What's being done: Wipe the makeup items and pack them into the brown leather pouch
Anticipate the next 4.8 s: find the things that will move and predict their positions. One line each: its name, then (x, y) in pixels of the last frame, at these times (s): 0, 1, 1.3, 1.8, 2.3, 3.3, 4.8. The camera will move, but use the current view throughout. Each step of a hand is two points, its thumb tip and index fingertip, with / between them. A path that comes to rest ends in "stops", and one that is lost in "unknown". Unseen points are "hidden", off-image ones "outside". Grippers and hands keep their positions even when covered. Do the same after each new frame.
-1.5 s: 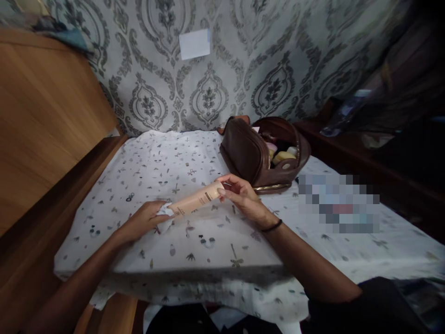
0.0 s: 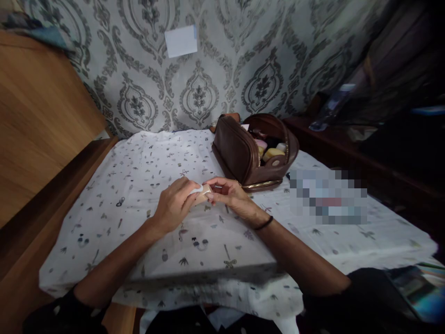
beige makeup tube: (197, 197) (182, 202) (177, 204) (180, 203) (181, 202) (177, 197) (184, 196)
crumpled white wipe: (197, 189) (164, 201) (186, 198) (165, 202) (178, 199) (188, 198) (177, 192)
left hand: (196, 191)/(200, 193) (165, 202)/(170, 197) (183, 207)/(191, 191) (160, 213)/(169, 197) (176, 210)/(184, 193) (183, 208)/(196, 194) (177, 202)/(185, 188)
right hand: (205, 196)/(204, 189) (202, 203)/(200, 192) (198, 212)/(198, 197) (196, 209)/(200, 199) (195, 204)/(195, 196) (195, 208)/(197, 199) (198, 204)/(196, 196)

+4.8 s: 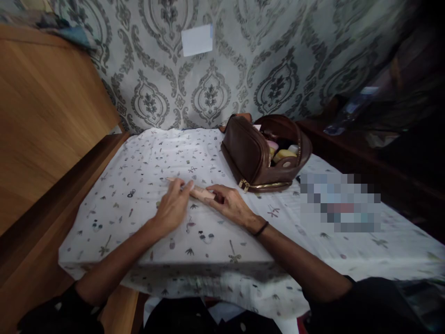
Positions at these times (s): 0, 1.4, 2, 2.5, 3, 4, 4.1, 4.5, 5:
beige makeup tube: (193, 191) (200, 176) (313, 99) (281, 131) (279, 128) (281, 131) (279, 133) (279, 131) (277, 127)
crumpled white wipe: (186, 186) (175, 169) (212, 172) (213, 172) (212, 171) (205, 175) (204, 175) (200, 177) (200, 177)
left hand: (185, 197)/(194, 183) (174, 153)/(176, 158) (213, 164)/(206, 170) (216, 172)/(211, 176) (216, 173)/(211, 180) (203, 169)/(204, 163) (223, 160)/(227, 156) (289, 166)/(294, 151) (283, 162)/(294, 151)
right hand: (206, 199)/(204, 192) (221, 184)/(209, 181) (326, 119)/(317, 118) (282, 135)/(284, 136) (282, 140)/(285, 140) (296, 138)/(291, 140) (292, 134)/(289, 135) (291, 140)/(281, 134) (278, 133)/(278, 136)

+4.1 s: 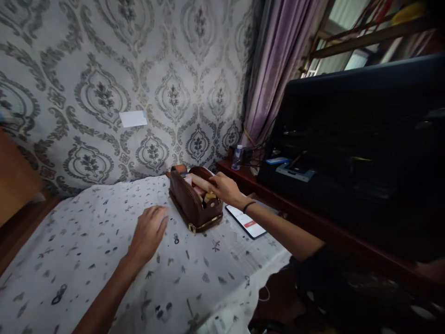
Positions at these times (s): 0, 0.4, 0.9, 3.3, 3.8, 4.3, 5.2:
left hand: (167, 216)/(171, 209) (212, 207)/(212, 195) (208, 206)/(212, 195) (182, 163)/(179, 156) (188, 164)/(187, 161) (184, 170)/(192, 165) (213, 202)/(213, 186)

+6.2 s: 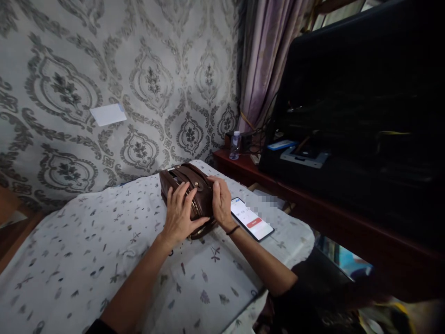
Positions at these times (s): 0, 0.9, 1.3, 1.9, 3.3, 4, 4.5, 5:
left hand: (205, 213)/(197, 189) (202, 208)/(195, 187) (202, 211)/(200, 191) (205, 206)/(208, 201) (172, 188)/(176, 180) unknown
right hand: (217, 183)/(206, 180) (211, 195)/(206, 182) (212, 200)/(209, 185) (222, 196)/(210, 187) (183, 212)/(198, 183) (187, 210)/(198, 184) stops

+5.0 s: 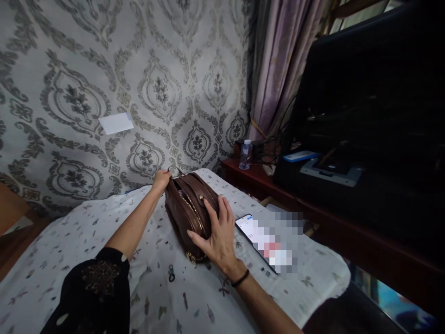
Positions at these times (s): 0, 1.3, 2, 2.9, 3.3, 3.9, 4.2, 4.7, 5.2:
left hand: (173, 171)/(170, 172) (185, 160)/(182, 160) (189, 172)/(187, 170) (190, 170)/(187, 173) (173, 176)/(168, 180) (174, 177)/(172, 182) (185, 176)/(183, 175) (191, 171)/(188, 174) (191, 171)/(188, 174)
right hand: (189, 229)/(204, 201) (189, 229)/(203, 202) (189, 229)/(204, 203) (189, 229)/(204, 203) (190, 229)/(203, 203) (189, 228)/(203, 202) (189, 229)/(203, 202) (197, 218)/(208, 197) (195, 205)/(198, 192)

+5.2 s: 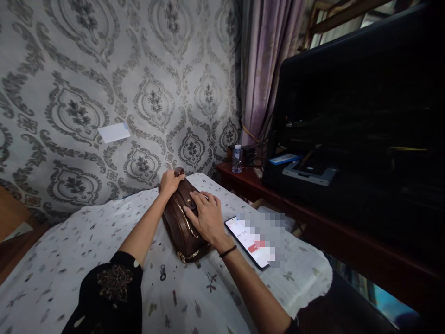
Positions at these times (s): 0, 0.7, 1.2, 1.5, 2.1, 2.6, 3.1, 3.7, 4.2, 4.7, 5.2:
left hand: (184, 175)/(180, 178) (187, 176)/(182, 181) (180, 175)/(179, 177) (170, 180)/(169, 185) (168, 180)/(168, 179) (168, 179)/(164, 185) (169, 182)/(166, 188) (171, 187)/(173, 186) (184, 181)/(184, 178) stops
right hand: (184, 206)/(188, 194) (190, 206)/(191, 195) (192, 207)/(192, 196) (182, 217)/(190, 200) (179, 222)/(183, 205) (180, 221)/(184, 204) (180, 221)/(184, 204) (184, 220)/(187, 202) (188, 219)/(188, 204) (190, 218)/(193, 201) (191, 217)/(193, 204)

